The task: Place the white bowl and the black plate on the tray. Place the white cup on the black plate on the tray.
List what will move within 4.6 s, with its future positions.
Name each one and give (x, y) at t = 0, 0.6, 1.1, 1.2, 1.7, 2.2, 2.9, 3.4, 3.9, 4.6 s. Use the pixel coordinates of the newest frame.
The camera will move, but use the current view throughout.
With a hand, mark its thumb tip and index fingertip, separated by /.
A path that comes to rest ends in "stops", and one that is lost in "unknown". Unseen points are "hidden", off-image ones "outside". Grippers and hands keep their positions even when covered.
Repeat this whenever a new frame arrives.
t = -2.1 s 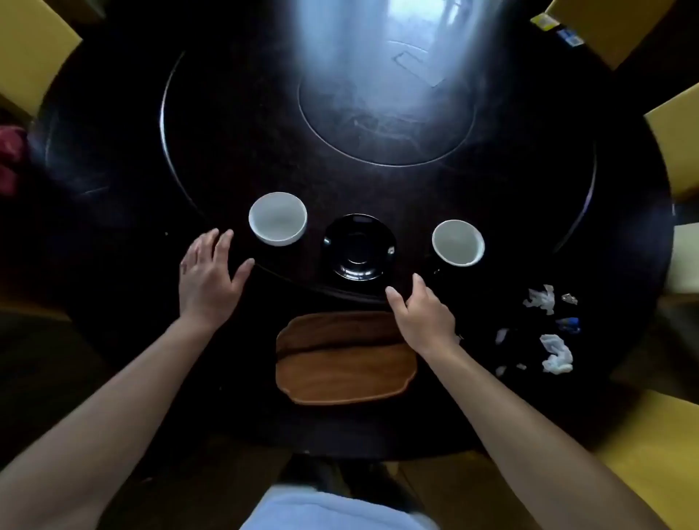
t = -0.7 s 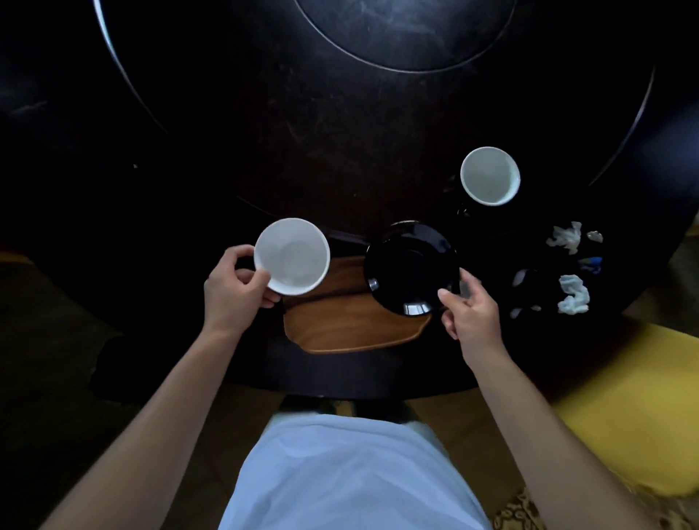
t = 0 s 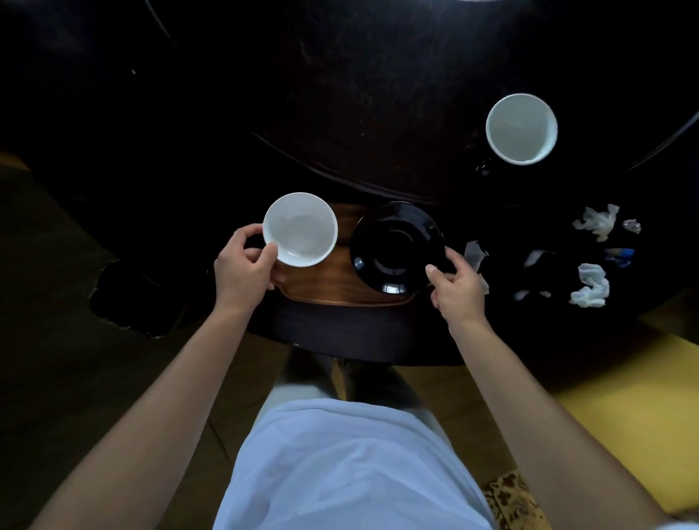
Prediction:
black plate: (396, 248) (387, 250) (395, 269) (397, 265) (393, 253) (374, 283) stops
cup with white inside: (521, 130) (521, 130) (521, 130) (521, 130) (521, 130) (521, 130) (496, 160) (403, 246) (398, 255) (399, 258)
left hand: (270, 246)/(262, 230) (270, 238)/(262, 223) (268, 228)/(263, 212) (267, 227)/(262, 211) (270, 218)/(266, 206) (315, 161)/(306, 139) (388, 124)/(385, 89) (384, 122)/(383, 89) (385, 122)/(384, 89) (509, 252)/(538, 216)
right hand: (431, 266)/(443, 248) (428, 254)/(435, 249) (435, 264)/(439, 266) (435, 263)/(437, 266) (431, 256)/(432, 258) (469, 213)/(475, 212) (487, 204)/(474, 219) (407, 285)/(391, 307) (386, 291)/(370, 294) (586, 299)/(621, 278)

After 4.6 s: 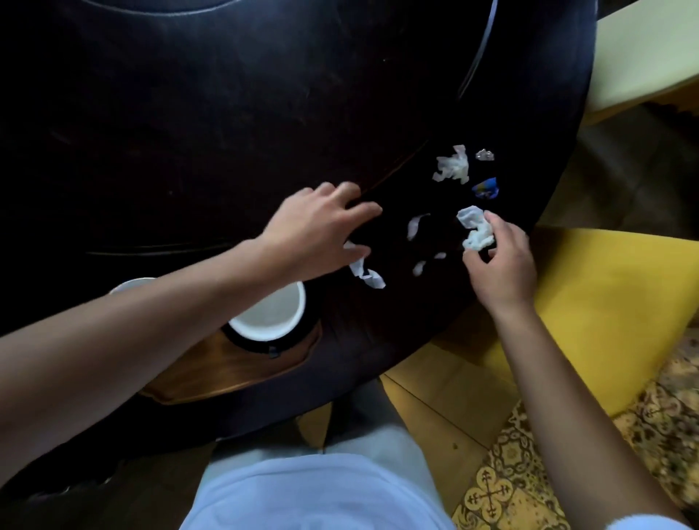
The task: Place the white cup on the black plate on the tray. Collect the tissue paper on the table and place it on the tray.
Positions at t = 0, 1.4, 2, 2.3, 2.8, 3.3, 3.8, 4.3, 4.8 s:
crumpled white tissue: (476, 228) (481, 195) (475, 168) (447, 183) (309, 307) (218, 382) (207, 369) (201, 364) (206, 360)
crumpled white tissue: (452, 166) (461, 178) (366, 160) (303, 189) (110, 373) (162, 394) (167, 375) (177, 367) (174, 367)
translucent paper wrapper: (364, 269) (453, 192) (358, 182) (304, 212) (140, 386) (179, 402) (183, 379) (194, 378) (185, 381)
blue wrapper: (486, 188) (494, 189) (489, 164) (464, 173) (318, 293) (231, 371) (217, 358) (218, 356) (221, 348)
small foil scrap: (485, 155) (485, 155) (476, 158) (448, 164) (310, 285) (217, 369) (208, 354) (200, 347) (208, 325)
left hand: (367, 247)/(378, 198) (443, 171)/(464, 155) (355, 168)/(356, 144) (296, 201)/(291, 170) (122, 393)/(86, 368) (150, 408)/(144, 388) (150, 390)/(141, 370) (167, 383)/(150, 366) (163, 393)/(142, 373)
right hand: (468, 249)/(488, 214) (489, 195)/(498, 187) (483, 163)/(482, 154) (455, 171)/(456, 162) (314, 303)/(317, 291) (224, 381)/(222, 368) (212, 367)/(215, 351) (196, 363)/(209, 341) (201, 373)/(221, 351)

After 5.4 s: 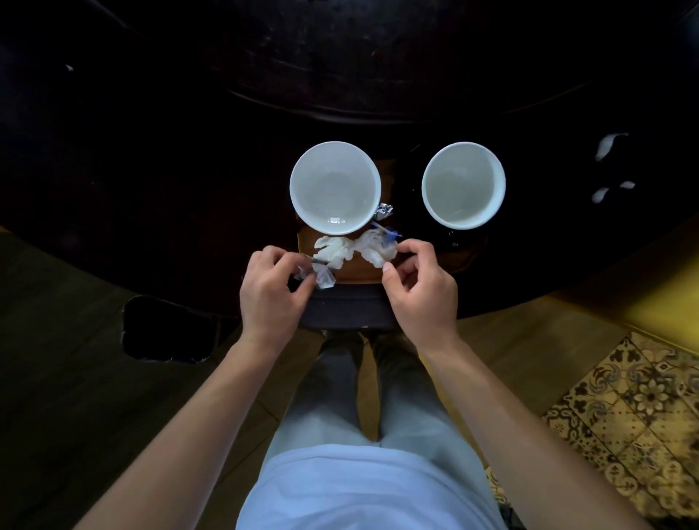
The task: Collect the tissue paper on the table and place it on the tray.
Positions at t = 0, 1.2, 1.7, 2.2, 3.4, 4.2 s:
crumpled white tissue: (334, 250) (383, 248) (644, 172) (636, 111) (599, 155) (592, 135)
translucent paper wrapper: (319, 274) (324, 241) (323, 248) stops
left hand: (308, 277)/(300, 266) (294, 248)/(302, 228) (524, 51)/outside (581, 30)/outside (585, 27)/outside (596, 20)/outside
right hand: (387, 263)/(399, 250) (401, 251)/(409, 244) (658, 190)/(678, 187) (667, 99)/(660, 95) (624, 147)/(625, 145) (609, 147)/(612, 130)

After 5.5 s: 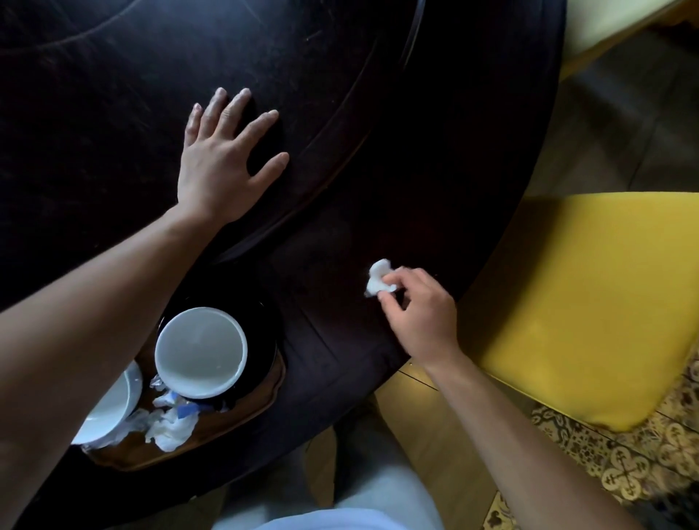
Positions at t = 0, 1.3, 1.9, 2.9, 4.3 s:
crumpled white tissue: (380, 278) (387, 267) (377, 288) (379, 317) (129, 443)
left hand: (282, 151)/(268, 108) (278, 152)/(265, 108) (279, 153)/(265, 110) (214, 181)/(203, 133) (52, 263)/(40, 217)
right hand: (385, 292)/(388, 283) (394, 286)/(389, 270) (382, 309)/(378, 293) (385, 339)/(379, 324) (134, 461)/(134, 457)

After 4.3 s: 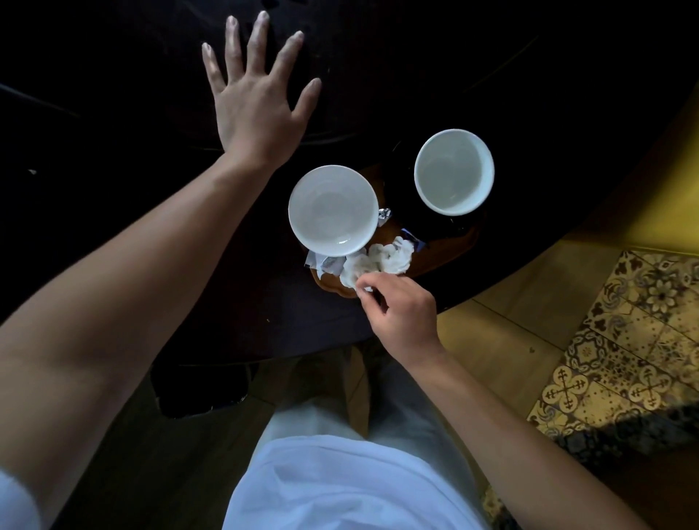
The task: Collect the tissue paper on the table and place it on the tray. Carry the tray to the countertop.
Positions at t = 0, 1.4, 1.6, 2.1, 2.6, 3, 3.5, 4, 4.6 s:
white bowl: (333, 210) (333, 210) (333, 210) (333, 210) (333, 210) (329, 205) (326, 204) (346, 177) (647, 156)
black plate: (428, 214) (428, 214) (428, 214) (428, 214) (428, 214) (431, 191) (425, 193) (479, 148) outside
cup with white inside: (453, 173) (453, 173) (453, 173) (453, 173) (453, 173) (451, 160) (455, 160) (571, 93) outside
wooden tray: (391, 227) (391, 227) (391, 227) (391, 227) (393, 224) (392, 224) (390, 225) (438, 206) (691, 266)
crumpled white tissue: (393, 256) (393, 256) (393, 256) (393, 256) (393, 256) (394, 250) (393, 254) (447, 255) (677, 363)
crumpled white tissue: (358, 270) (360, 268) (360, 268) (360, 268) (360, 268) (357, 263) (353, 265) (386, 278) (568, 378)
translucent paper wrapper: (324, 262) (324, 262) (324, 262) (324, 262) (324, 262) (314, 256) (310, 257) (322, 260) (440, 298)
blue wrapper: (413, 240) (413, 240) (413, 240) (413, 240) (413, 240) (430, 242) (431, 245) (511, 236) outside
small foil scrap: (383, 216) (383, 216) (383, 216) (383, 216) (383, 216) (381, 212) (380, 213) (430, 187) outside
left hand: (314, 78)/(290, 34) (303, 87)/(288, 53) (246, 175)/(228, 142) (350, 266)/(288, 250) (358, 271)/(301, 245) (357, 272)/(301, 241) (360, 279)/(298, 244) (391, 296)/(299, 224) (595, 418)/(445, 212)
right hand: (365, 285)/(365, 281) (472, 260)/(473, 238) (477, 216)/(508, 190) (466, 234)/(481, 202) (477, 236)/(483, 198) (473, 239)/(484, 198) (469, 241)/(477, 199) (558, 226)/(569, 156) outside

